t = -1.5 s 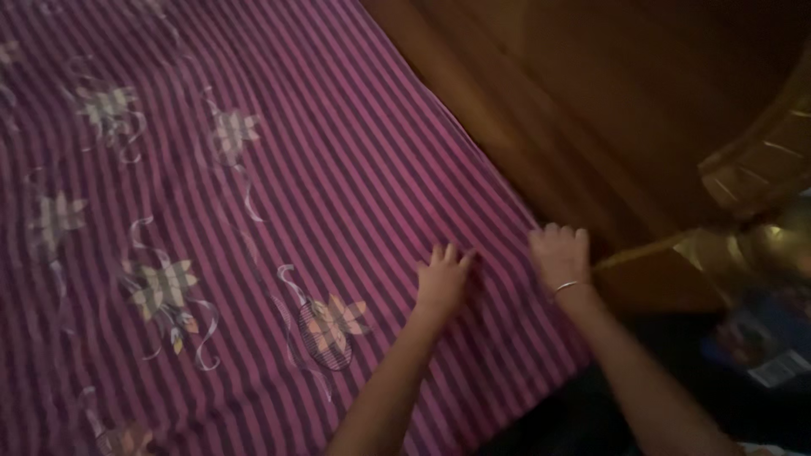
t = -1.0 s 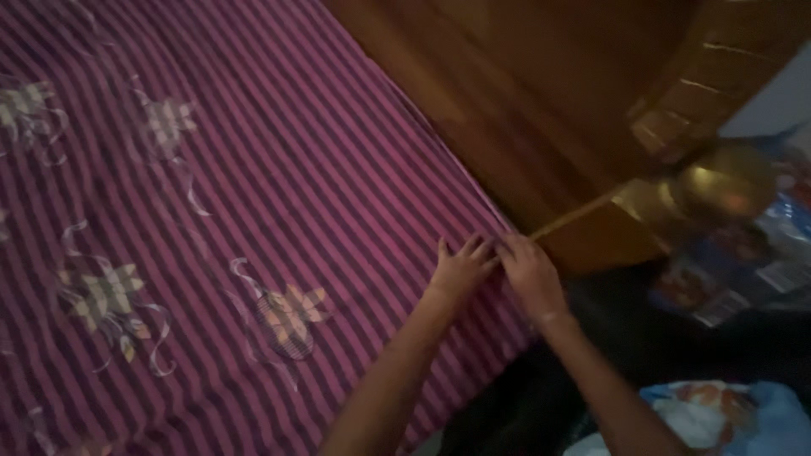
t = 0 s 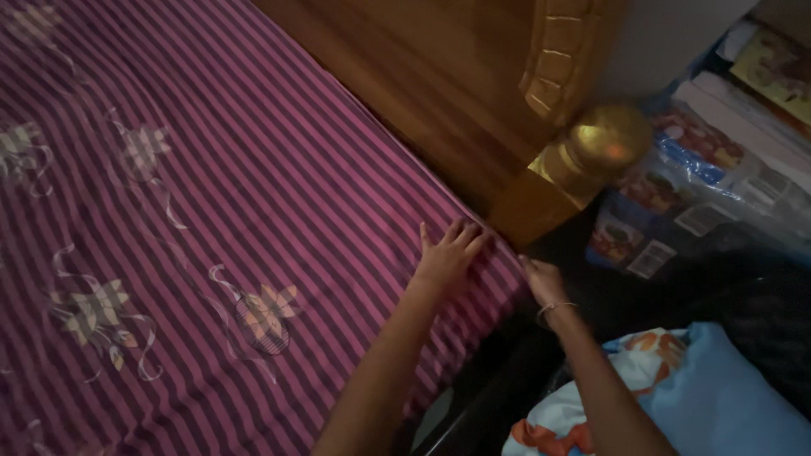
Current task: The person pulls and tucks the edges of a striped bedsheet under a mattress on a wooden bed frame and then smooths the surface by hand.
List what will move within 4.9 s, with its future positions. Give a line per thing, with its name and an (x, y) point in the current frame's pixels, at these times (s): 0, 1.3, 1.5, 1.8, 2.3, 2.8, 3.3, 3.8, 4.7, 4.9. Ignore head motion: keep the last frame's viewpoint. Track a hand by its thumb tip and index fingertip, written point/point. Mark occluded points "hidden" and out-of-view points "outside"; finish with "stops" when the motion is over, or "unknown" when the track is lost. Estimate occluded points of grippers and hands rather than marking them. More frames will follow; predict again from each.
pink striped floral bedsheet: (196, 234) (188, 226) (188, 217) (188, 216) (225, 225) (267, 232) (249, 232) (219, 210) (188, 175) (197, 168)
left hand: (464, 280)/(485, 234) (481, 274)/(482, 236) (412, 235)/(413, 196) (395, 211)/(402, 182) (467, 219)/(456, 219) (492, 220)/(476, 212) (474, 215)/(475, 209) (451, 225)/(447, 215) (388, 182)/(385, 153) (390, 181)/(385, 150)
right hand: (521, 255)/(520, 274) (537, 278)/(537, 282) (468, 269)/(468, 263) (430, 203)/(430, 193) (519, 268)/(525, 267) (533, 266)/(523, 268) (521, 274)/(506, 279) (479, 273)/(483, 271) (412, 181)/(418, 178) (423, 173)/(417, 173)

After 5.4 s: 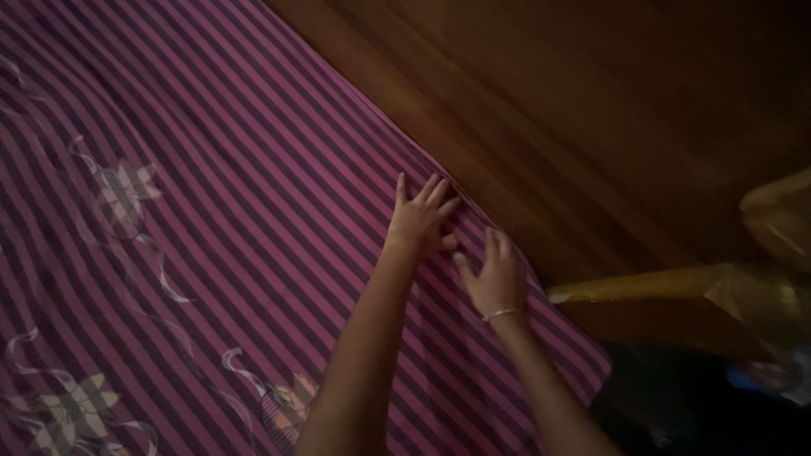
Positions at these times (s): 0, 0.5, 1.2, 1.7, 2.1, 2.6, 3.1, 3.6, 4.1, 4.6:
pink striped floral bedsheet: (228, 247) (241, 253) (208, 250) (187, 252) (172, 239) (150, 238) (122, 218) (121, 216) (114, 227) (52, 244)
left hand: (457, 244)/(458, 195) (475, 223)/(448, 206) (467, 236)/(449, 197) (437, 226)/(426, 188) (415, 218)/(424, 187) (418, 214)/(407, 203) (388, 206)/(386, 164) (345, 146)/(342, 116) (344, 165)/(334, 130) (255, 223)/(241, 196)
right hand: (457, 253)/(491, 227) (456, 262)/(503, 242) (484, 264)/(503, 245) (464, 277)/(473, 241) (403, 254)/(454, 233) (385, 244)/(438, 233) (393, 234)/(450, 239) (343, 216)/(353, 170) (347, 208)/(384, 144) (394, 260)/(426, 206)

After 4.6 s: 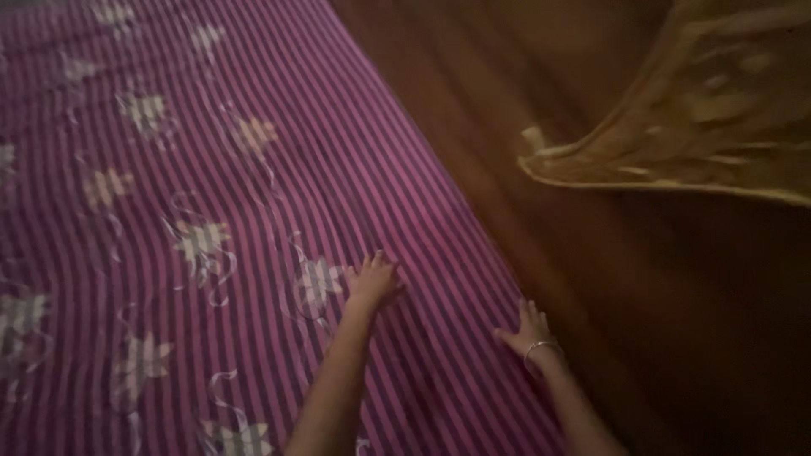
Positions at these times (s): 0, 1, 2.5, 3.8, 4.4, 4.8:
pink striped floral bedsheet: (234, 228) (234, 228) (234, 228) (234, 228) outside outside
left hand: (411, 281)/(400, 257) outside/(344, 425) unknown
right hand: (494, 331)/(524, 294) outside unknown

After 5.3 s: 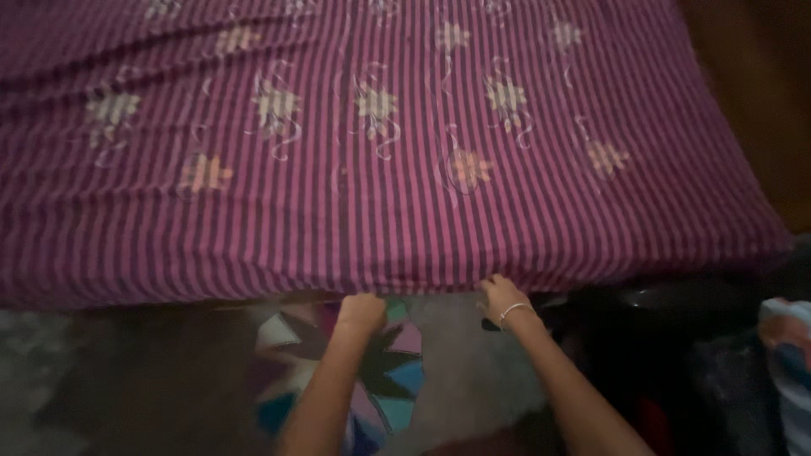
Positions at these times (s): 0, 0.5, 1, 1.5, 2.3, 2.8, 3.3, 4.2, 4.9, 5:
pink striped floral bedsheet: (374, 127) (320, 71) (266, 87) (269, 69) outside outside outside (280, 77) (457, 38) (457, 38)
left hand: (380, 313)/(376, 310) (250, 252)/(248, 230) (202, 244)/(188, 217) (196, 253)/(191, 246) outside outside outside outside outside outside
right hand: (481, 304)/(479, 286) (362, 247)/(360, 221) (249, 234)/(244, 218) (254, 238)/(249, 231) (76, 140)/(66, 118) (7, 123)/outside (92, 198)/(92, 173) outside outside/(5, 233) outside

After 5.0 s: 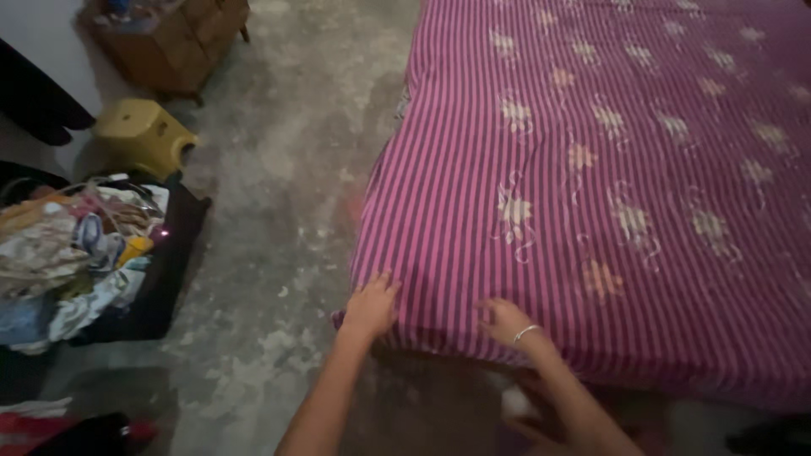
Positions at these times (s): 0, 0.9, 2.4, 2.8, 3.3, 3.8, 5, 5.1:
left hand: (392, 309)/(397, 280) (465, 147)/(474, 119) (454, 33)/(481, 4) outside outside outside (597, 90)/(615, 85) (595, 104)/(612, 101)
right hand: (482, 321)/(477, 304) (541, 155)/(541, 131) (547, 68)/(576, 41) (570, 31)/(597, 8) outside (586, 3)/outside (618, 118)/(637, 119) (617, 129)/(633, 132)

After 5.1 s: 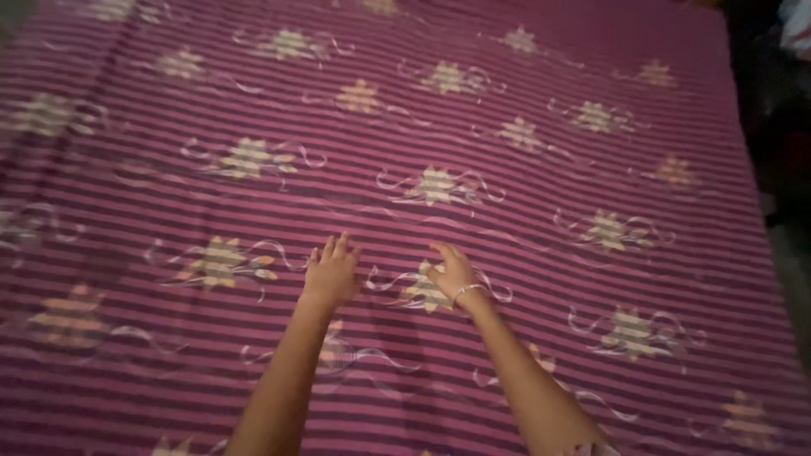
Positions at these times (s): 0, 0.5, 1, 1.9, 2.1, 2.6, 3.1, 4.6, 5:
pink striped floral bedsheet: (387, 190) (390, 195) (385, 159) (406, 173) (406, 173) (424, 253) (418, 276) (371, 335) (344, 394)
left hand: (359, 284)/(358, 247) (360, 281)/(362, 274) (349, 326)/(351, 308) (372, 302)/(382, 245) (360, 310)/(374, 256) (351, 373)/(357, 344) (334, 390)/(343, 378) (332, 444)/(325, 398) outside/(309, 455)
right hand: (427, 269)/(434, 243) (433, 265)/(432, 260) (434, 310)/(433, 290) (485, 304)/(491, 259) (483, 312)/(496, 271) (454, 368)/(452, 344) (456, 385)/(454, 374) (398, 439)/(418, 388) outside/(409, 427)

